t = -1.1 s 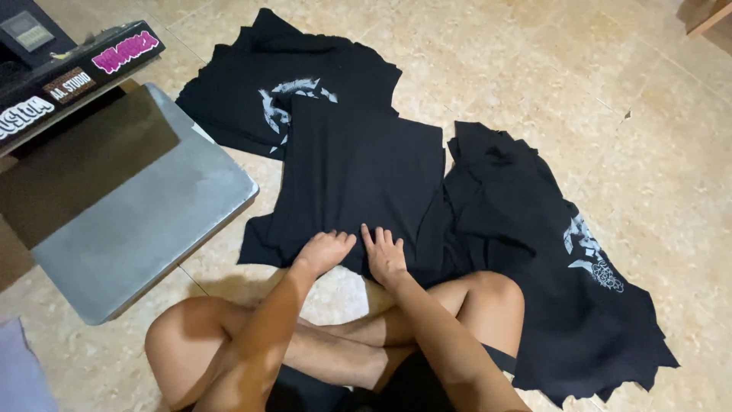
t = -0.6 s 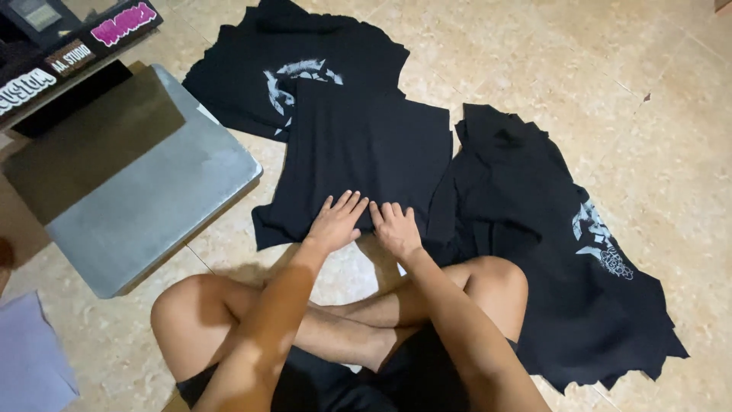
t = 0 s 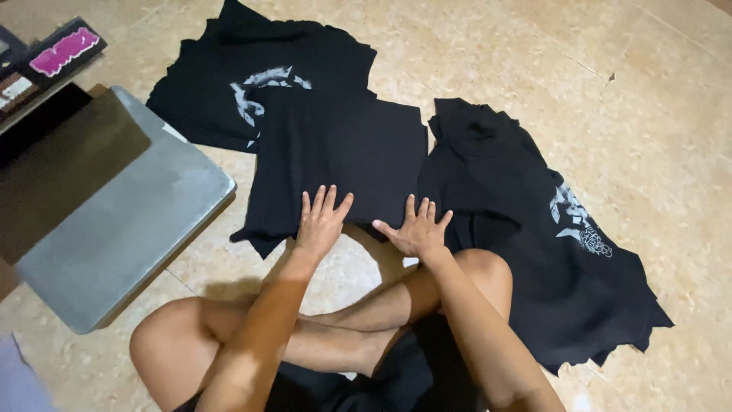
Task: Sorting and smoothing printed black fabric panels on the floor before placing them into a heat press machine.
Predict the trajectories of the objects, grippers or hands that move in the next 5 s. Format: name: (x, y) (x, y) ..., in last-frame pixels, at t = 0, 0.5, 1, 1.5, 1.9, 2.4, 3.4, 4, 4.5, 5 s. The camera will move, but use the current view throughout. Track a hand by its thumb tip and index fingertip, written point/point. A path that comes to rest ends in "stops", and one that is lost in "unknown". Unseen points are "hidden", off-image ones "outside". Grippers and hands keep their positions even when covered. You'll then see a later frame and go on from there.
plain black fabric panel: (337, 164) (337, 164) (340, 172) (341, 175) (345, 173) (361, 177) (316, 286) (214, 274) (172, 255) (144, 231)
left hand: (337, 218)/(350, 196) (339, 226)/(350, 200) (346, 239)/(346, 207) (299, 182)/(271, 185) (279, 176)/(260, 192) (268, 178)/(277, 195) (176, 384)/(209, 350) (111, 363)/(147, 343) (53, 343)/(99, 332) (32, 309)/(66, 313)
right hand: (375, 218)/(410, 199) (378, 169)/(400, 164) (419, 165)/(427, 174) (418, 169)/(423, 181) (417, 167)/(418, 181) (450, 149)/(440, 165) (404, 150)/(406, 156) (257, 135)/(280, 160) (223, 146)/(240, 159) (212, 150)/(228, 145)

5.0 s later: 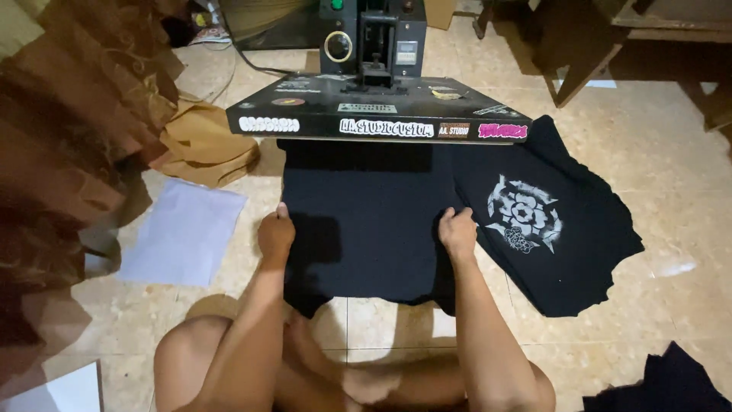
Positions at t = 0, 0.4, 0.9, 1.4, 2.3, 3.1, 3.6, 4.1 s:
left hand: (280, 205)/(283, 219) (284, 208)/(277, 221) (358, 299)/(361, 252) (344, 283)/(358, 249) (340, 270)/(355, 232) (351, 270)/(355, 229) (350, 268)/(354, 229) (344, 267)/(355, 230)
right hand: (453, 208)/(463, 212) (448, 209)/(457, 214) (385, 291)/(397, 243) (400, 290)/(402, 248) (423, 261)/(415, 229) (363, 273)/(377, 226) (387, 272)/(404, 229) (390, 271)/(403, 229)

